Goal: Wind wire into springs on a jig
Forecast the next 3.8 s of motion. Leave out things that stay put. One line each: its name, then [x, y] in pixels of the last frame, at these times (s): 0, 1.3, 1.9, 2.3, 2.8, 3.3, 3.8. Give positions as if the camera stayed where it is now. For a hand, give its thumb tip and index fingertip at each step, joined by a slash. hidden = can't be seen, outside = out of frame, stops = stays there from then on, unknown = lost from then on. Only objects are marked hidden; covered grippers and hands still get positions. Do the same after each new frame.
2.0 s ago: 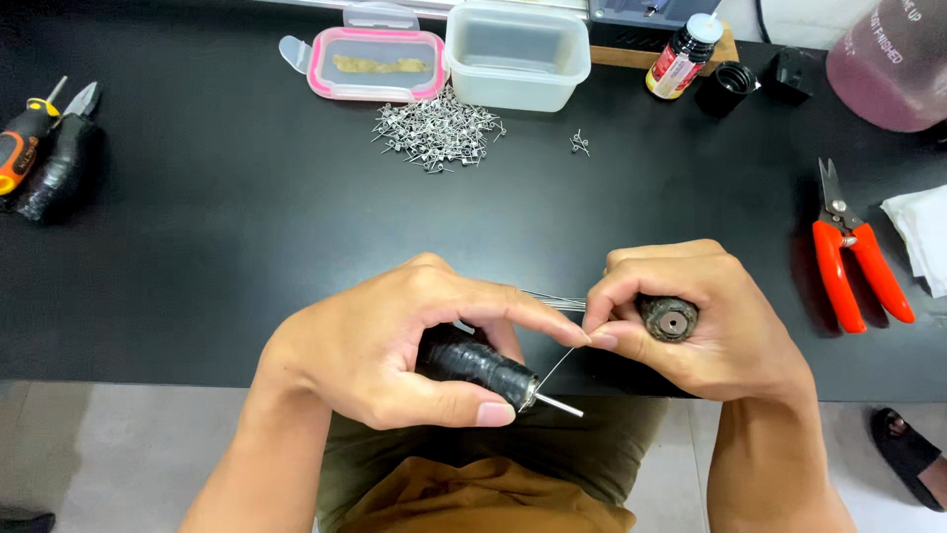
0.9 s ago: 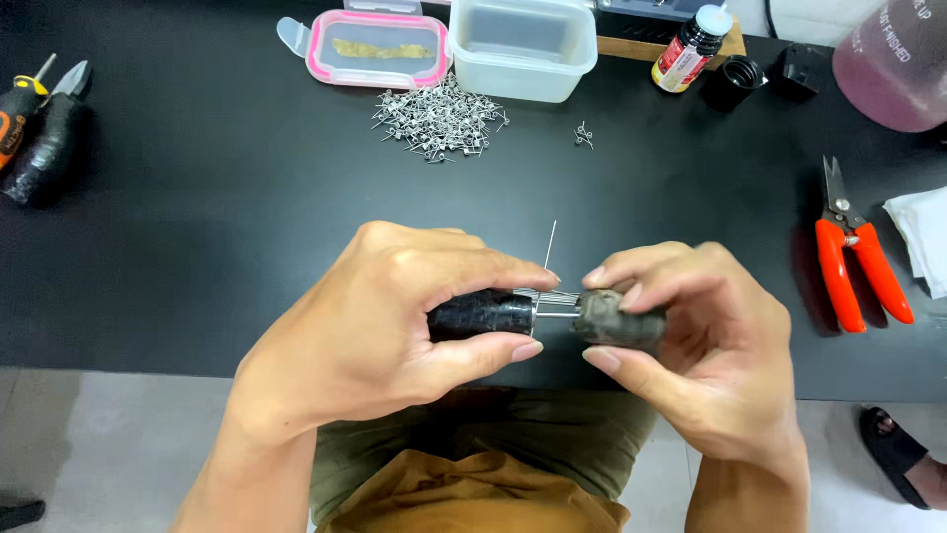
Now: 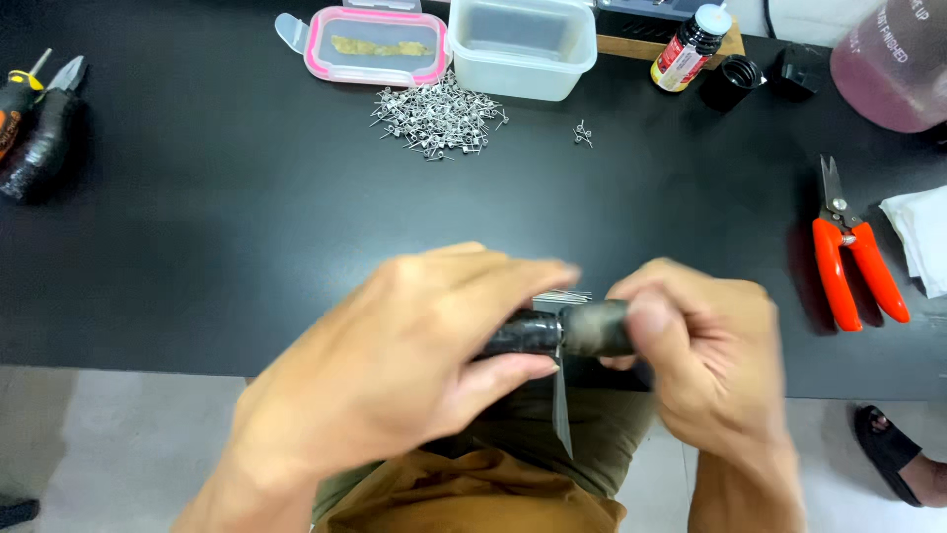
black taped jig with metal pin: [518, 333] [524, 315] [519, 320] [494, 330] [483, 312] [394, 200] [388, 243]
gray-brown cylindrical winding tool: [598, 329] [586, 295] [586, 307] [644, 312] [662, 281] [648, 291] [626, 300]
bundle of straight wires: [562, 296] [562, 296] [562, 296] [562, 296] [562, 296] [562, 296] [527, 295]
thin steel wire piece: [562, 403] [552, 333] [550, 313] [540, 325] [530, 311] [449, 172] hidden
left hand: [546, 372]/[567, 278] [540, 343]/[520, 321] [530, 350]/[561, 192] [534, 383]/[551, 231] [518, 340]/[514, 311] [411, 218]/[436, 150] [417, 262]/[438, 155]
right hand: [638, 293]/[607, 342] [599, 336]/[576, 232] [616, 268]/[612, 347] [627, 343]/[645, 281] [606, 273]/[614, 269] [575, 306]/[588, 270] [575, 291]/[574, 309]

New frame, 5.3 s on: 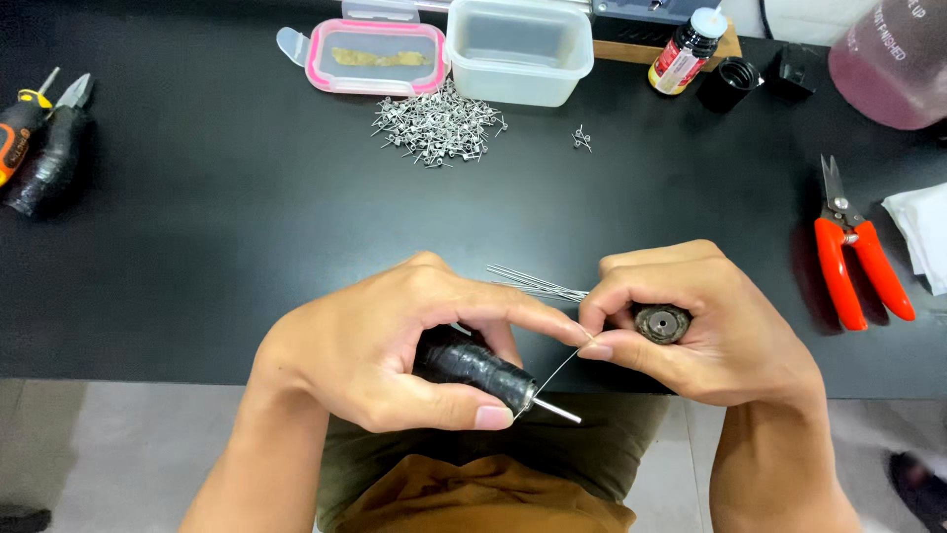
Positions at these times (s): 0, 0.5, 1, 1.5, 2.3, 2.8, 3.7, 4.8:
black taped jig with metal pin: [475, 369] [478, 371] [479, 371] [483, 336] [487, 303] [535, 328] [531, 314] [534, 321]
gray-brown cylindrical winding tool: [660, 321] [661, 320] [660, 322] [606, 291] [591, 304] [602, 318] [595, 296] [589, 314]
thin steel wire piece: [555, 372] [549, 379] [548, 380] [570, 289] [538, 257] [585, 391] [559, 343] [551, 316]
left hand: [505, 416]/[577, 346] [510, 423]/[562, 378] [512, 425]/[562, 376] [523, 376]/[560, 327] [539, 337]/[542, 284] [551, 354]/[575, 277] [545, 340]/[540, 302] [523, 350]/[568, 232]
right hand: [577, 341]/[601, 348] [578, 336]/[595, 350] [578, 340]/[597, 349] [616, 285]/[594, 262] [585, 338]/[610, 290] [644, 269]/[612, 345] [600, 323]/[584, 233] [615, 269]/[640, 353]

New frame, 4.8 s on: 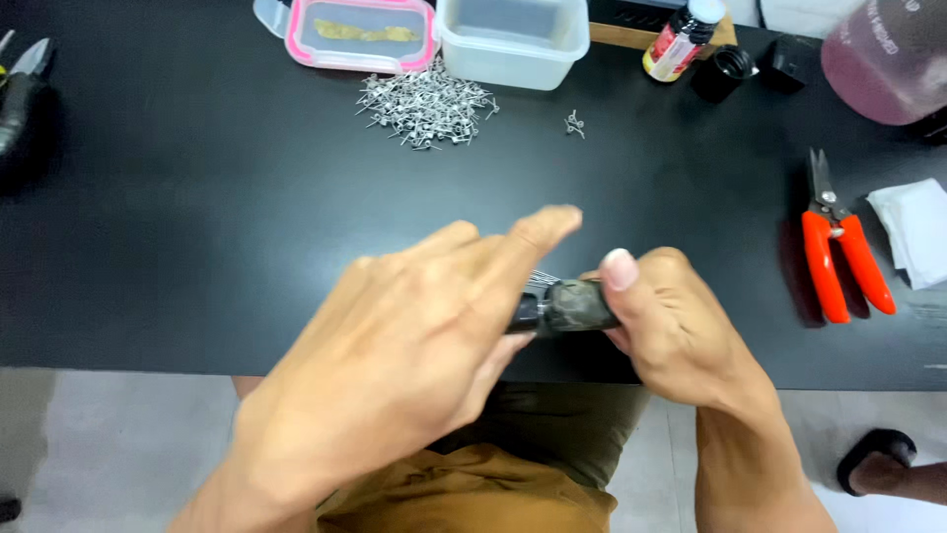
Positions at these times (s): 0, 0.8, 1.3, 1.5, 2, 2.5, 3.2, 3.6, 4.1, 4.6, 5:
black taped jig with metal pin: [524, 312] [479, 311] [469, 304] [464, 301] [460, 300] [457, 299] [347, 196] [368, 220] [359, 209] [414, 194] [402, 221]
gray-brown cylindrical winding tool: [580, 305] [662, 279] [658, 282] [658, 282] [657, 281] [660, 281] [657, 284] [644, 296] [616, 292] [613, 289] [596, 284]
bundle of straight wires: [543, 278] [543, 278] [543, 278] [543, 278] [543, 278] [543, 278] [543, 278] [543, 278] [524, 292] [537, 285] [512, 277]
thin steel wire piece: [542, 306] [530, 311] [520, 305] [515, 303] [513, 301] [511, 296] hidden hidden hidden hidden hidden
left hand: [512, 342]/[561, 219] [518, 341]/[523, 307] [504, 332]/[513, 294] [497, 333]/[507, 297] [495, 334]/[506, 285] [485, 331]/[493, 289] [364, 212]/[355, 95] [398, 235]/[382, 226] [390, 222]/[387, 204] [436, 211]/[425, 180] [430, 236]/[425, 207]
right hand: [609, 259]/[630, 345] [604, 266]/[614, 261] [599, 268]/[609, 274] [599, 269]/[608, 276] [599, 268]/[609, 277] [597, 271]/[609, 278] [601, 273]/[609, 283] [564, 303]/[578, 265] [555, 288]/[559, 298] [549, 297]/[558, 273] [548, 279]/[550, 287]

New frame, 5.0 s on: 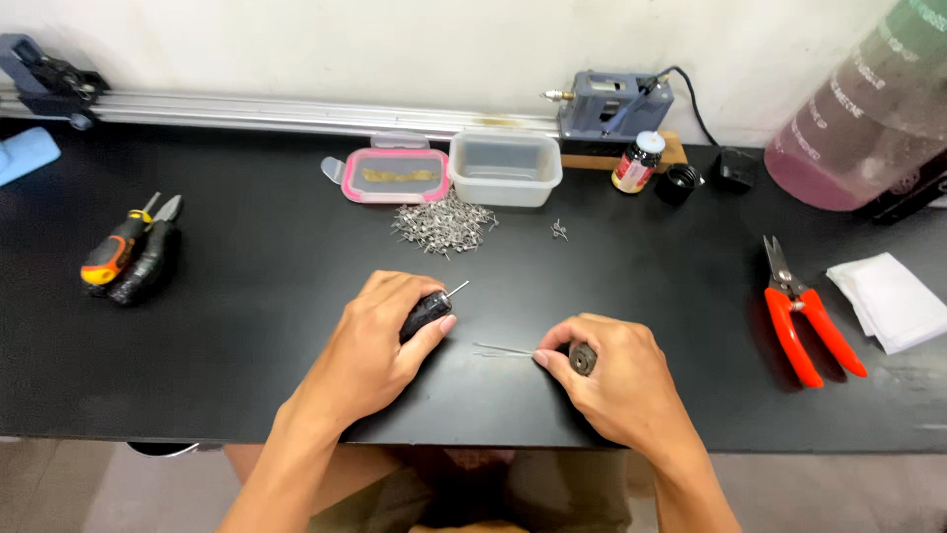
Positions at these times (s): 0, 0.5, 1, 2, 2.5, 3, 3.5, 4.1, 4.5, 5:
black taped jig with metal pin: [426, 312] [445, 366] [467, 362] [425, 331] [424, 336] [431, 338] [452, 377] [471, 396] [473, 399] [473, 383]
gray-brown cylindrical winding tool: [582, 357] [628, 392] [598, 401] [594, 365] [583, 364] [584, 360] [642, 357] [615, 367] [612, 367] [589, 344]
bundle of straight wires: [506, 351] [525, 345] [525, 345] [512, 359] [502, 356] [506, 352] [518, 355] stops
thin steel wire piece: hidden hidden hidden hidden hidden hidden [547, 379] [527, 406] [527, 406] [534, 345]
left hand: [447, 323]/[443, 302] [467, 370]/[485, 366] [491, 363]/[507, 362] [459, 337]/[465, 310] [457, 342]/[464, 318] [467, 355]/[480, 320] [479, 407]/[519, 365] [496, 436]/[538, 395] [495, 440]/[536, 401] [505, 425]/[530, 377]
right hand: [542, 354]/[545, 361] [606, 386]/[596, 301] [568, 394]/[575, 306] [552, 356]/[554, 364] [540, 360]/[540, 366] [543, 353]/[546, 361] [573, 355]/[591, 376] [551, 376]/[566, 388] [548, 379]/[568, 389] [596, 336]/[579, 310]

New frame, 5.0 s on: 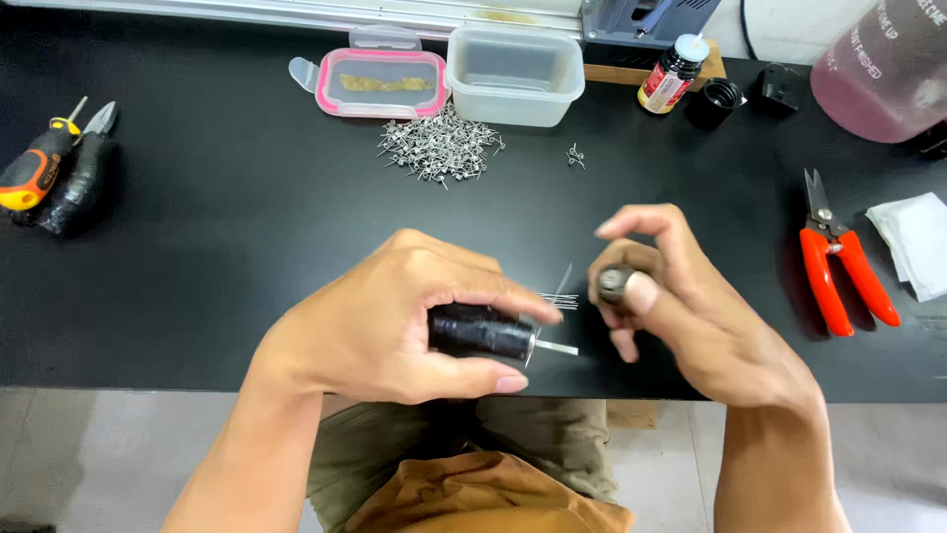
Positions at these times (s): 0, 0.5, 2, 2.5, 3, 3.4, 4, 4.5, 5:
black taped jig with metal pin: [482, 333] [489, 318] [536, 328] [540, 323] [529, 324] [538, 324] [498, 324] [474, 307] [392, 240]
gray-brown cylindrical winding tool: [618, 286] [619, 326] [597, 319] [592, 310] [583, 305] [585, 315] [657, 287] [637, 295] [626, 304]
thin steel wire piece: [559, 287] [554, 265] [569, 370] [551, 314] [550, 329] [551, 315] [541, 321] [519, 304] hidden
left hand: [521, 382]/[553, 326] [543, 352]/[556, 293] [542, 359]/[585, 267] [534, 352]/[567, 291] [540, 350]/[528, 327] [528, 351]/[581, 218] [533, 352]/[554, 252] [503, 333]/[509, 301] [415, 254]/[409, 138]
right hand: [630, 276]/[605, 246] [591, 360]/[636, 312] [599, 346]/[597, 300] [632, 251]/[609, 346] [621, 279]/[556, 270] [608, 266]/[637, 349] [607, 279]/[621, 262] [590, 286]/[597, 284] [562, 312]/[570, 280]

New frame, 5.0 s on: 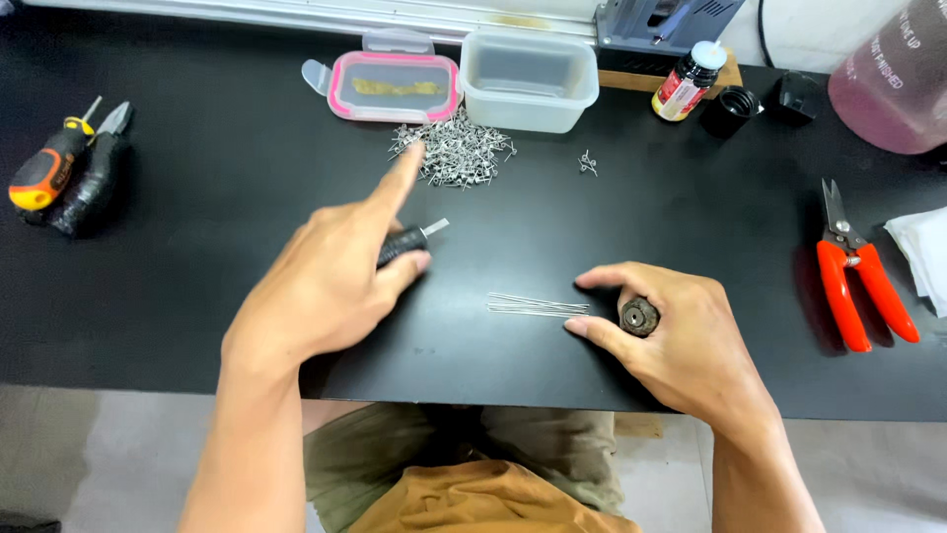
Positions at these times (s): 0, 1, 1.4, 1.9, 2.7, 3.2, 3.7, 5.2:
black taped jig with metal pin: [402, 246] [431, 280] [473, 337] [486, 358] [486, 365] [495, 322] [499, 324] [545, 335]
gray-brown cylindrical winding tool: [638, 315] [641, 309] [689, 325] [669, 326] [662, 327] [622, 334] [596, 328] [599, 323]
thin steel wire piece: hidden hidden [566, 360] [557, 368] [552, 374] [559, 274] [552, 277] [559, 328]
left hand: [425, 261]/[422, 144] [473, 311]/[494, 248] [504, 374]/[565, 327] [512, 406]/[576, 351] [515, 418]/[565, 368] [546, 373]/[559, 298] [545, 356]/[556, 303] [540, 361]/[594, 283]
right hand: [572, 322]/[581, 290] [582, 303]/[589, 313] [601, 335]/[619, 346] [588, 336]/[605, 348] [581, 340]/[605, 346] [614, 355]/[644, 306] [594, 361]/[611, 338] [644, 264]/[615, 361]

